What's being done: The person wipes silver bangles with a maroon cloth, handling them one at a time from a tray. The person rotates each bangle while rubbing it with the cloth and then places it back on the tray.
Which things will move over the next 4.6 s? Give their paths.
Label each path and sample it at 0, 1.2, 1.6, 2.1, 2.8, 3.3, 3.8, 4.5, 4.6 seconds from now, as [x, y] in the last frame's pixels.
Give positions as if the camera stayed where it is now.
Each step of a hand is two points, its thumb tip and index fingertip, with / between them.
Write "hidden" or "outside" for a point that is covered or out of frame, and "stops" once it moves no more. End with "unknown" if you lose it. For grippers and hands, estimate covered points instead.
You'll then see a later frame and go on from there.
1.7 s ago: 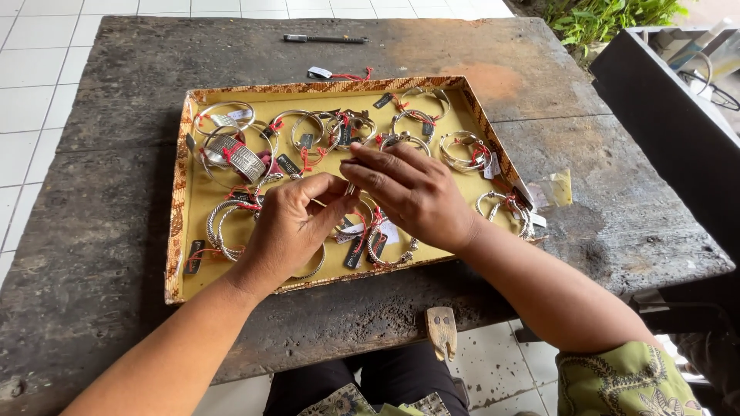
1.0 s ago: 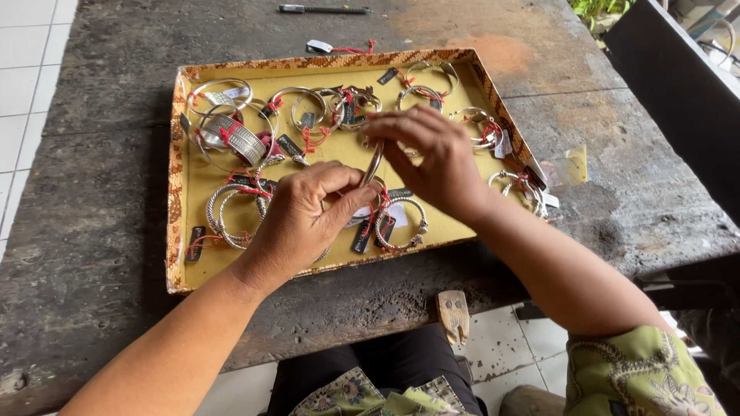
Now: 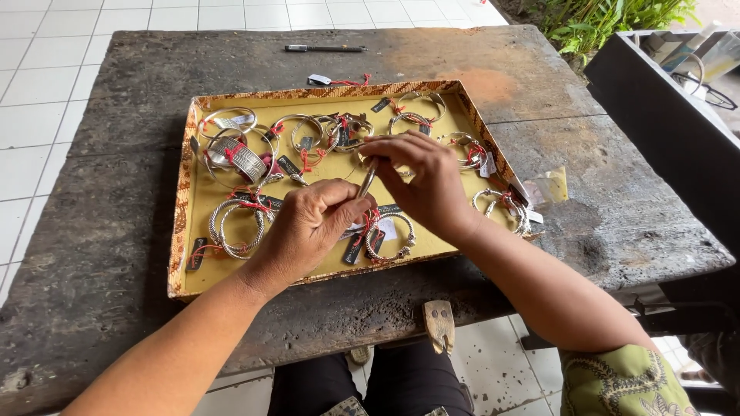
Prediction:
smooth silver open bangle: [368, 180] [356, 182] [367, 181] [371, 183] [378, 188] [379, 200] [380, 213] stops
maroon cloth: hidden [377, 165] [428, 146] [370, 174] [382, 161] hidden hidden hidden hidden
left hand: [366, 197]/[366, 215] [341, 195]/[351, 204] [335, 195]/[359, 199] [371, 219]/[375, 231] [379, 212]/[390, 221] [388, 232]/[381, 250] [388, 228]/[372, 246] [375, 223]/[364, 244] [378, 222]/[375, 237]
right hand: [374, 159]/[364, 152] [375, 176]/[360, 177] [442, 125]/[401, 127] [388, 207]/[346, 188] [390, 145]/[365, 171] [386, 221]/[349, 199] [383, 191]/[346, 175] [362, 220]/[338, 194] [371, 220]/[339, 192]

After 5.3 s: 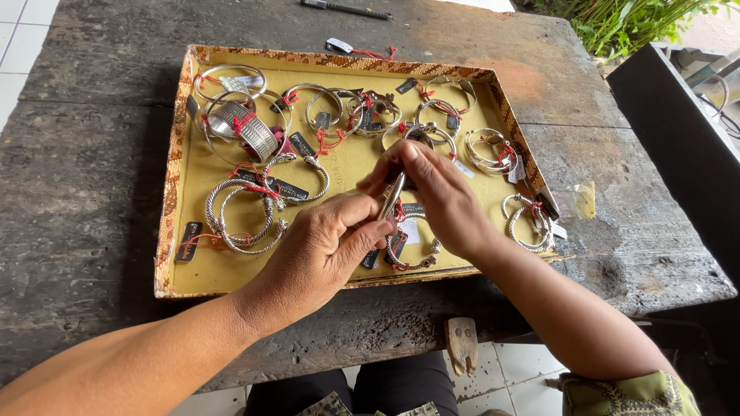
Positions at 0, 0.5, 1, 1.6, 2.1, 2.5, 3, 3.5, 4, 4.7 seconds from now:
smooth silver open bangle: [392, 198] [380, 179] [368, 159] [333, 151] [338, 151] [349, 160] [372, 187] [385, 190] [388, 194] [376, 185]
maroon cloth: [405, 168] [413, 163] [420, 158] [374, 186] [380, 194] [397, 196] [393, 174] [379, 165] [384, 167] [385, 173]
left hand: [391, 223]/[367, 246] [381, 217]/[374, 230] [363, 193]/[377, 204] [358, 181]/[360, 181] [359, 185]/[355, 188] [366, 194]/[359, 196] [373, 204]/[367, 230] [376, 214]/[390, 226] [382, 215]/[372, 241] [361, 197]/[385, 218]
right hand: [405, 149]/[377, 178] [387, 211]/[350, 182] [435, 122]/[391, 143] [380, 198]/[356, 149] [400, 207]/[358, 160] [412, 209]/[419, 188] [394, 184]/[396, 168] [390, 159]/[381, 157] [398, 162]/[386, 144] [396, 172]/[385, 151]

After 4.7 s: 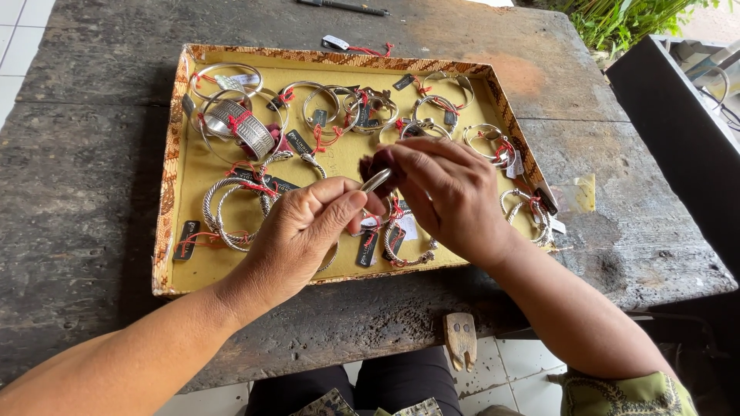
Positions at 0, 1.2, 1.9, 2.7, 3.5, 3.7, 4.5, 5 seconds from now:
smooth silver open bangle: [375, 183] [399, 198] [384, 192] [369, 185] [394, 184] [384, 190] [389, 175] [363, 182]
maroon cloth: [383, 171] [462, 209] [384, 226] [385, 195] [373, 168] [373, 173] [373, 168] [374, 188]
left hand: [359, 195]/[383, 216] [350, 207]/[357, 241] [366, 206]/[373, 239] [348, 187]/[362, 223] [383, 226]/[379, 245] [380, 214]/[381, 247] [373, 210]/[370, 235] [338, 166]/[352, 178]
right hand: [394, 170]/[383, 148] [444, 204]/[429, 224] [373, 221]/[372, 238] [381, 187]/[367, 165] [383, 160]/[374, 142] [394, 164]/[379, 143] [386, 160]/[372, 161] [385, 184]/[370, 185]

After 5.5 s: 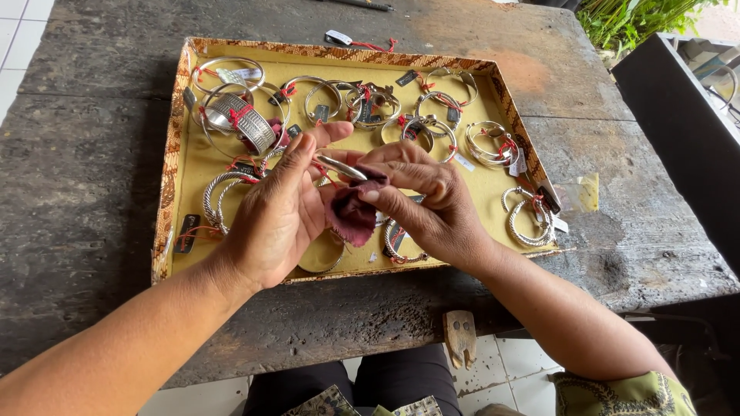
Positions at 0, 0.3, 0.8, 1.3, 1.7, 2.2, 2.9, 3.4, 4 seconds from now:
smooth silver open bangle: [341, 170] [343, 187] [337, 181] [354, 169] [373, 182] [374, 195] [350, 160] [370, 190] [370, 177]
maroon cloth: [354, 210] [344, 230] [350, 230] [389, 211] [407, 162] [389, 173] [406, 150] [393, 162] [404, 154]
left hand: [306, 139]/[351, 132] [327, 159]/[355, 130] [302, 134]/[364, 132] [310, 149]/[318, 83] [347, 170]/[374, 167] [354, 182]/[383, 198] [309, 150]/[326, 180] [348, 186]/[351, 206] [340, 170]/[355, 181]
right hand: [368, 195]/[350, 176] [355, 212]/[341, 214] [357, 213]/[334, 206] [392, 190]/[365, 204] [416, 155]/[397, 150] [396, 162]/[386, 148] [422, 139]/[403, 144] [387, 165]/[384, 163] [403, 145]/[387, 147]

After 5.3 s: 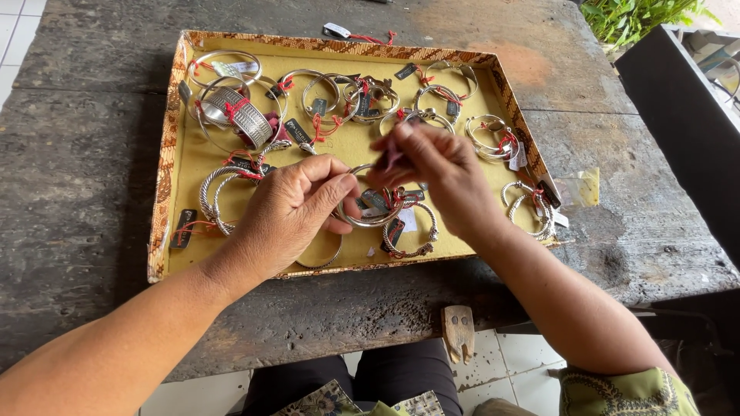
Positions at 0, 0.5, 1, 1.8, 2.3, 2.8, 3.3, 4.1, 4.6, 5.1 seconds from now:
smooth silver open bangle: [367, 195] [366, 193] [368, 180] [365, 181] [369, 187] [366, 229] [372, 186] [372, 186] [369, 187] [382, 175]
maroon cloth: [394, 156] [379, 153] [407, 123] [387, 153] [386, 166] [387, 166] [388, 166] [384, 168] [380, 163] [377, 159]
left hand: [354, 181]/[359, 195] [363, 188]/[370, 193] [340, 164]/[360, 175] [339, 166]/[360, 178] [361, 198]/[368, 211] [368, 207]/[379, 235] [366, 207]/[359, 212] [366, 203]/[378, 233] [364, 201]/[368, 229] [369, 211]/[360, 232]
right hand: [400, 134]/[372, 152] [377, 163]/[382, 163] [410, 132]/[379, 122] [401, 157]/[386, 152] [381, 174]/[372, 183] [374, 193]/[367, 169] [384, 170]/[369, 152] [386, 168]/[374, 151] [370, 172]/[365, 154] [384, 160]/[361, 153]

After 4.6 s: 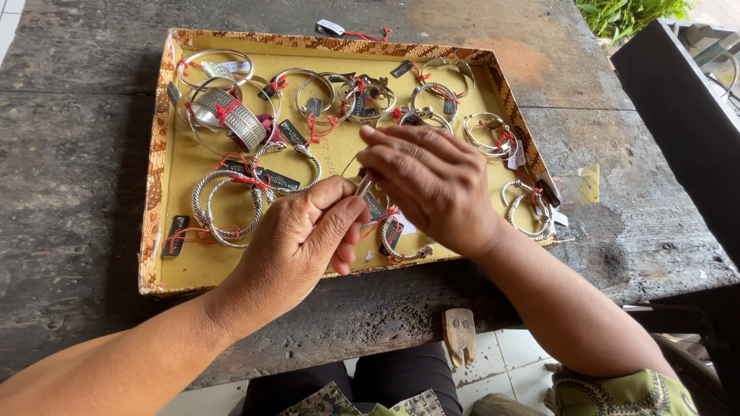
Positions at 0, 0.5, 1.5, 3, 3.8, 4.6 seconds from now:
smooth silver open bangle: [363, 187] [376, 174] [355, 195] [369, 179] hidden [361, 166]
maroon cloth: [374, 163] [371, 158] [373, 207] [379, 152] hidden [384, 150]
left hand: [358, 201]/[363, 229] [363, 212]/[355, 232] [339, 181]/[358, 148] [365, 212]/[339, 222] [357, 200]/[367, 241] [341, 188]/[346, 226]
right hand: [364, 172]/[358, 153] [378, 160]/[354, 152] [367, 185]/[367, 218] [375, 164]/[360, 149] [364, 201]/[345, 168] [369, 161]/[363, 168]

